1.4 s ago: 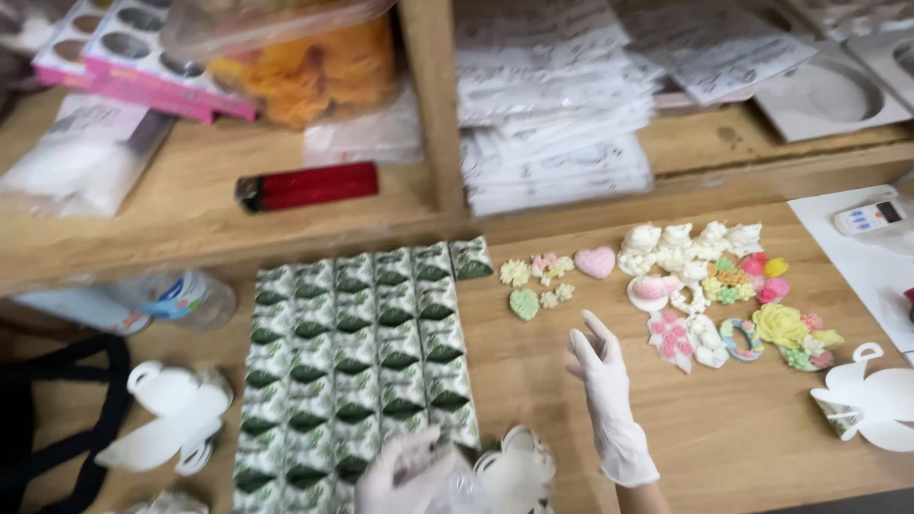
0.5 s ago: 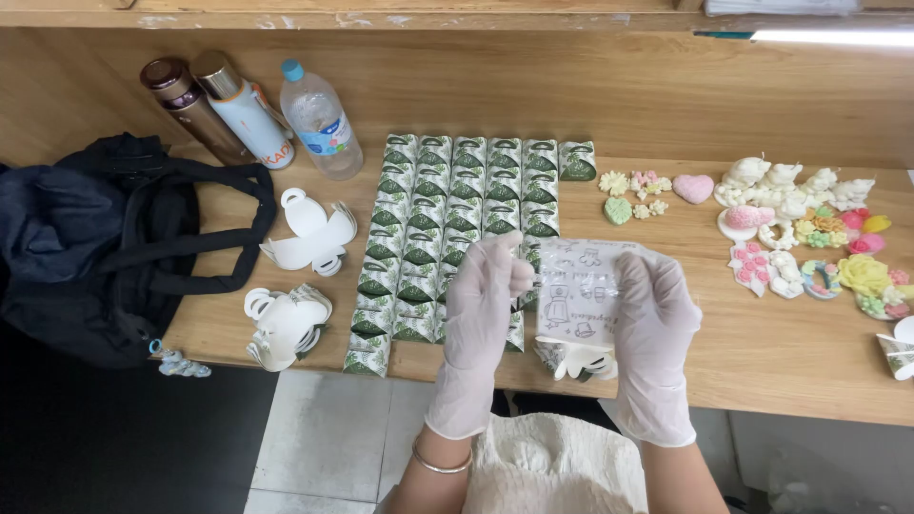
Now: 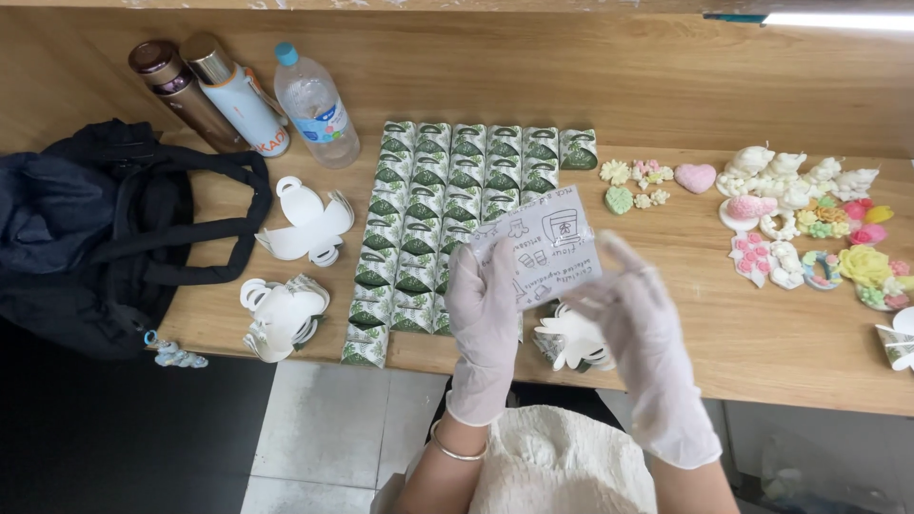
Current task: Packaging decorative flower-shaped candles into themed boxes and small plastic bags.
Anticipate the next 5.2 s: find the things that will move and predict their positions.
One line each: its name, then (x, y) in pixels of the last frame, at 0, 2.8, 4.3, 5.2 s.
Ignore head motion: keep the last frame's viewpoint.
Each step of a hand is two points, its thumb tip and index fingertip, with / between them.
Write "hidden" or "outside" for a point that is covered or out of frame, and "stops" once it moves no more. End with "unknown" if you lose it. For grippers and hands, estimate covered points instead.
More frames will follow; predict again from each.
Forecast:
green leaf-patterned gift box: (577, 148) (577, 148) (593, 159) (536, 256)
left hand: (509, 252)/(510, 242) (553, 343)/(526, 293) (534, 349)/(521, 311) (563, 293)/(515, 207)
right hand: (614, 270)/(602, 251) outside (577, 176)/(600, 171) (575, 279)/(608, 220)

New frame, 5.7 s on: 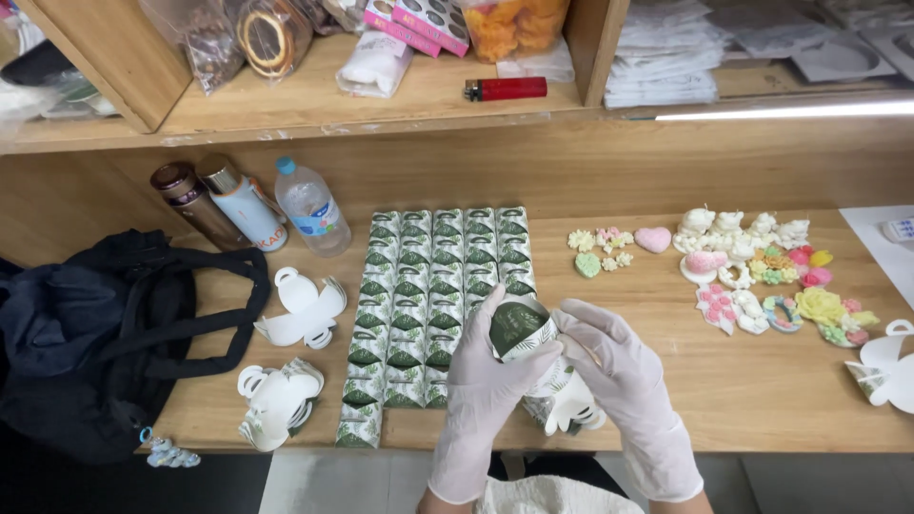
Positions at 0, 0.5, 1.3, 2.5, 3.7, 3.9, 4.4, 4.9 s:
green leaf-patterned gift box: (524, 333) (546, 339) (576, 355) (575, 336) (574, 345) (578, 351) (584, 361) (604, 360)
pale yellow flower candle: hidden hidden hidden (567, 343) (548, 338) (557, 340) (550, 346) (531, 345)
small printed plastic bag: hidden hidden hidden hidden (548, 338) (557, 340) (553, 343) (531, 345)
left hand: (557, 352)/(501, 286) (588, 361)/(506, 299) (542, 382)/(550, 326) (549, 344)/(511, 310) (531, 348)/(514, 329) (563, 383)/(482, 311) (564, 354)/(554, 318) (531, 339)/(516, 309)
right hand: (559, 350)/(562, 321) (585, 331)/(581, 319) (662, 307)/(611, 307) (583, 361)/(612, 316) (582, 358)/(558, 342) (594, 354)/(573, 350) (580, 366)/(575, 350) (632, 353)/(635, 340)

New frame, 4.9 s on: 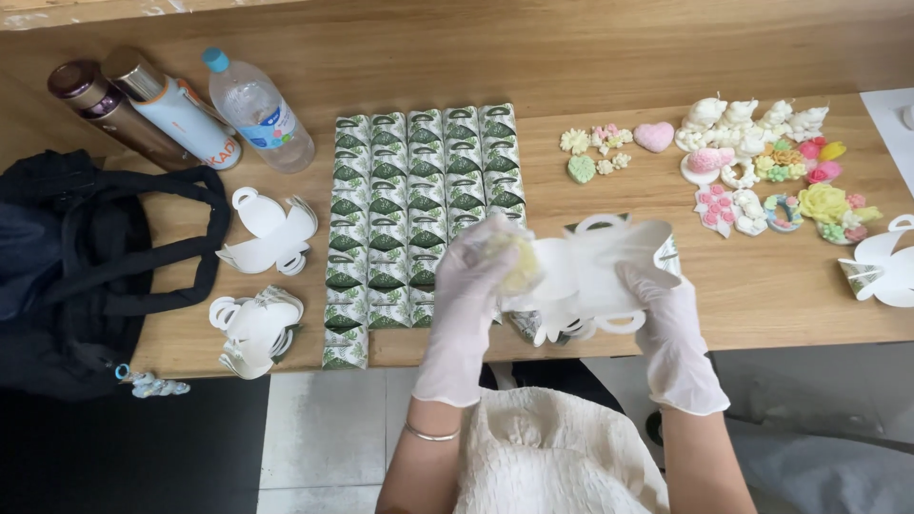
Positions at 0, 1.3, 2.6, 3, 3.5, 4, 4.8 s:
green leaf-patterned gift box: (593, 276) (562, 298) (542, 346) stops
pale yellow flower candle: (516, 264) (528, 356) (528, 200) (556, 221) (563, 219) hidden hidden
small printed plastic bag: (516, 264) (528, 362) (531, 201) (549, 217) (556, 216) (487, 193) (508, 231)
left hand: (517, 258)/(500, 225) (542, 346)/(531, 334) (490, 168)/(489, 189) (493, 208)/(494, 210) (499, 210)/(514, 214) (487, 211)/(549, 218) (534, 271)/(540, 229)
right hand: (623, 268)/(626, 254) (570, 300)/(580, 288) (560, 163)/(539, 157) (621, 172)/(598, 179) (634, 175)/(596, 177) (529, 268)/(529, 222) (540, 228)/(544, 202)

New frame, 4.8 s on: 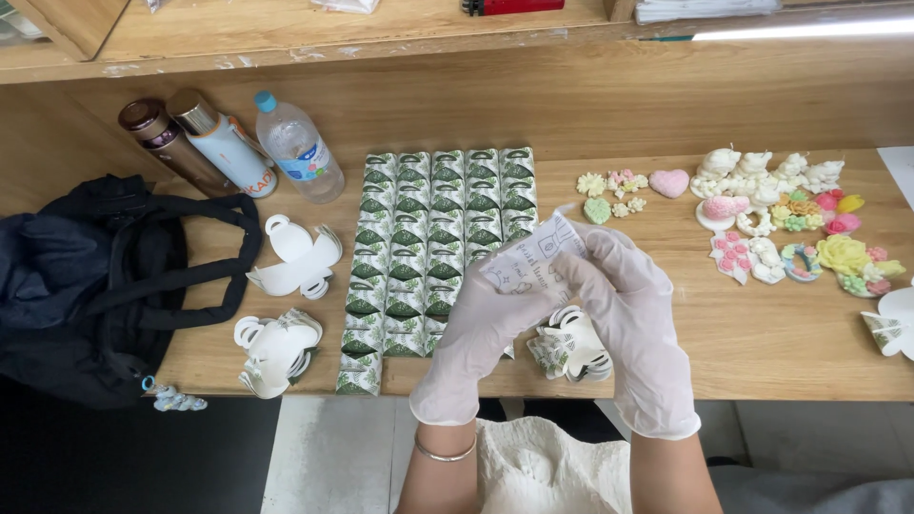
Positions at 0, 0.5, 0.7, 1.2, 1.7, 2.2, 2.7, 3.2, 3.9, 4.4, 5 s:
pale yellow flower candle: hidden hidden hidden hidden hidden (522, 264) (527, 280) (547, 268) (615, 256) (608, 243) (579, 271)
small printed plastic bag: (533, 258) (546, 253) (558, 257) (526, 246) (555, 270) (553, 287) (552, 307) (554, 278) (489, 255) (477, 315) (527, 367)
left hand: (556, 296)/(562, 258) (572, 273)/(568, 249) (564, 276)/(560, 246) (535, 258)/(518, 238) (554, 283)/(543, 248) (577, 314)/(574, 299) (565, 324)/(541, 245) (489, 251)/(473, 179) (448, 243)/(461, 227) (430, 266)/(462, 246) (560, 277)/(559, 276)
right hand: (562, 257)/(566, 234) (587, 238)/(593, 227) (635, 230)/(628, 229) (561, 318)/(550, 300) (611, 241)/(599, 228) (608, 269)/(606, 252) (586, 290)/(552, 273) (594, 274)/(572, 242) (632, 247)/(616, 244) (634, 267)/(612, 237) (616, 274)/(595, 257)

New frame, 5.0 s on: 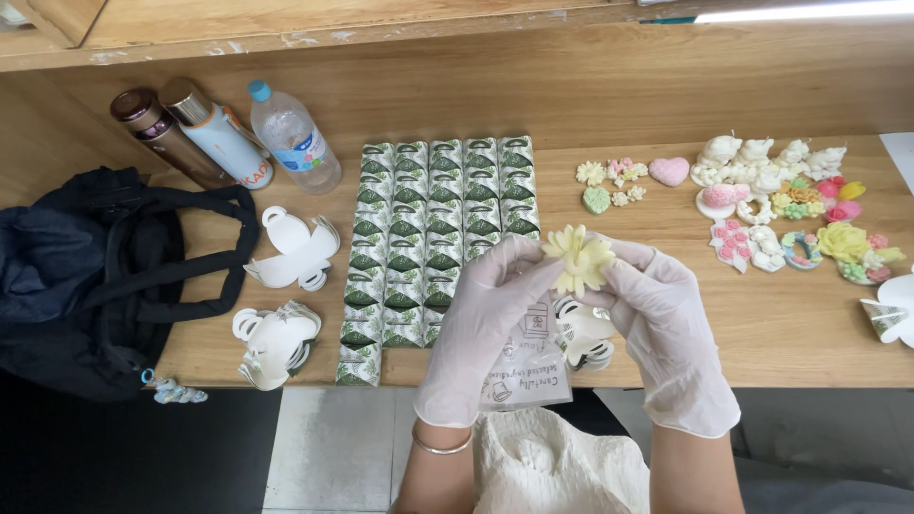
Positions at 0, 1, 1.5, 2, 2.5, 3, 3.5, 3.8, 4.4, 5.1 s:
pale yellow flower candle: (578, 260) (568, 239) (574, 249) (575, 253) (575, 235) (573, 225) (582, 230) (577, 234) (596, 243) (579, 246)
small printed plastic bag: (526, 357) (551, 348) (556, 353) (536, 345) (550, 342) (547, 328) (544, 335) (545, 331) (546, 343) (542, 335)
left hand: (558, 266)/(558, 265) (565, 256)/(549, 260) (569, 263)/(558, 265) (560, 262)/(558, 260) (586, 281)/(556, 204) (548, 252)/(539, 204) (553, 254)/(546, 211) (555, 257)/(548, 215) (575, 275)/(570, 242) (543, 251)/(547, 236)
right hand: (615, 263)/(594, 246) (582, 262)/(593, 249) (600, 258)/(611, 237) (613, 240)/(577, 231) (617, 234)/(583, 209) (605, 249)/(586, 217) (600, 247)/(591, 227) (600, 251)/(588, 233) (629, 236)/(603, 211) (615, 246)/(592, 226)

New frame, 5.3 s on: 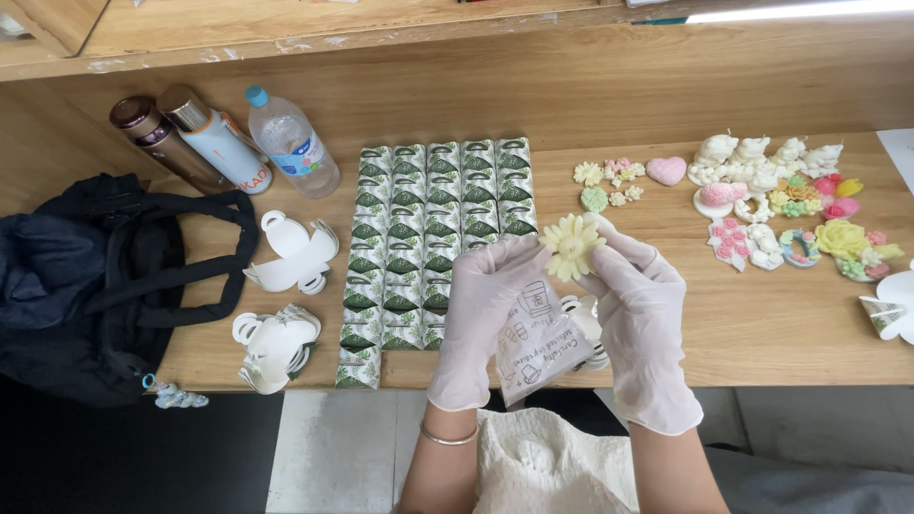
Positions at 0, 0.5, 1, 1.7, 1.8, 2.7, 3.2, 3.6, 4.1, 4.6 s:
pale yellow flower candle: (571, 247) (572, 243) (562, 243) (561, 263) (563, 259) (555, 232) (585, 237) (600, 246) (576, 240) (577, 232)
small printed plastic bag: (538, 340) (539, 343) (539, 337) (533, 336) (531, 337) (516, 308) (546, 347) (558, 349) (553, 339) (540, 348)
left hand: (543, 257)/(543, 239) (536, 243)/(550, 246) (528, 241)/(530, 225) (537, 243)/(546, 241) (532, 237)/(549, 242) (510, 226)/(557, 223) (542, 240)/(566, 237) (572, 267)/(562, 228) (545, 246)/(545, 237) (547, 255)/(556, 251)
right hand: (604, 249)/(597, 228) (597, 252)/(604, 226) (602, 253)/(594, 244) (576, 273)/(567, 231) (582, 265)/(574, 232) (618, 243)/(610, 214) (608, 244)/(590, 225) (630, 243)/(616, 240) (587, 263)/(584, 234) (598, 251)/(602, 228)

